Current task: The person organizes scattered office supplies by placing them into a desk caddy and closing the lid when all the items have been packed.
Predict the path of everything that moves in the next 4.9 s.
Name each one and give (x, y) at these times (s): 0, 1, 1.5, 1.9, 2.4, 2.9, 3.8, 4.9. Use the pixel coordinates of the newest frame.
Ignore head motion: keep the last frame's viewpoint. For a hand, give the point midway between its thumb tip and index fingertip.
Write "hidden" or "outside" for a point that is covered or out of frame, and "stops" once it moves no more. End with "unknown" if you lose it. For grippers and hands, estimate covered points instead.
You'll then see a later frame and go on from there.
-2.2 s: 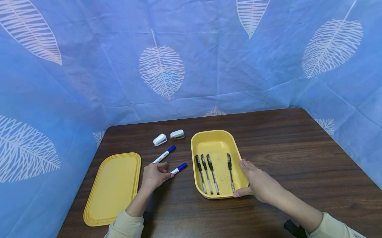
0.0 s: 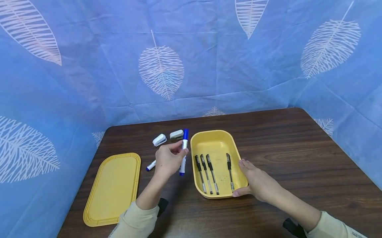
white marker with blue cap: (184, 153) (208, 152) (216, 158) (219, 163) (223, 167) (224, 169) (224, 173) (226, 173)
left hand: (190, 145) (213, 146) (220, 152) (223, 156) (227, 160) (229, 164) (230, 167) (224, 152)

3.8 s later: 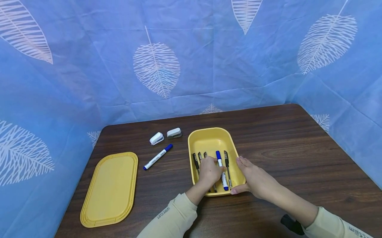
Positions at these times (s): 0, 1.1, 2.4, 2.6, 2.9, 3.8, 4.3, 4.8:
left hand: (227, 165) (221, 150) (205, 129) (196, 124) (182, 120) (159, 124) (157, 134) (161, 144)

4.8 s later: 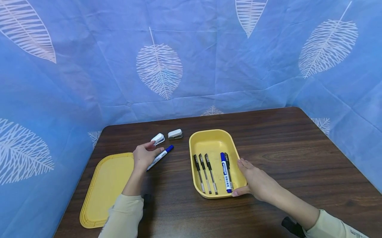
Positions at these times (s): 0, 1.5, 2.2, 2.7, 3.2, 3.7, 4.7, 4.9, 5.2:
white marker with blue cap: (159, 158) (161, 158) (164, 151) (175, 144) (191, 147) (206, 154) (216, 168) stops
left hand: (163, 144) (166, 156) (170, 146) (181, 138) (196, 139) (210, 145) (222, 166) (222, 169) (225, 168)

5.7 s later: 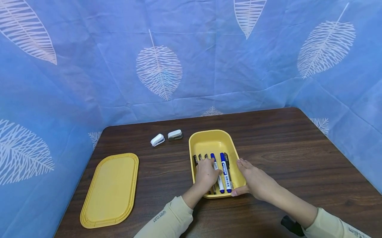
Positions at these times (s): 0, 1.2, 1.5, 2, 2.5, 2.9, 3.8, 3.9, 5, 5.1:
left hand: (224, 167) (219, 152) (218, 146) (210, 130) (195, 118) (187, 116) (179, 126) (180, 126) (181, 132) (181, 132)

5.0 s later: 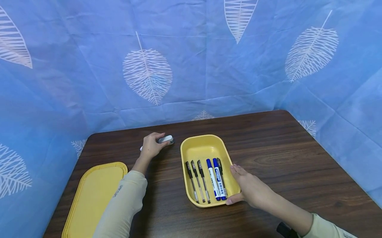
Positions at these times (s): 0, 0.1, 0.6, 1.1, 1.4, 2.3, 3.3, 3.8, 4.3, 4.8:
small white stapler: (166, 140) (166, 140) (166, 140) (167, 141) (168, 138) (185, 127) (207, 144) (208, 147) stops
left hand: (171, 137) (172, 138) (171, 139) (172, 140) (173, 136) (190, 127) (212, 142) (214, 147) stops

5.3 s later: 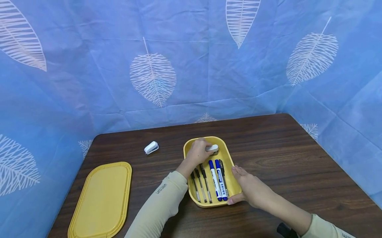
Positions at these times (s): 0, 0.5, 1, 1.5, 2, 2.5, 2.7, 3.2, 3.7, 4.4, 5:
left hand: (218, 148) (212, 137) (185, 127) (165, 126) (159, 131) (157, 137) (155, 140) (155, 145) (154, 147) (152, 147) (156, 142)

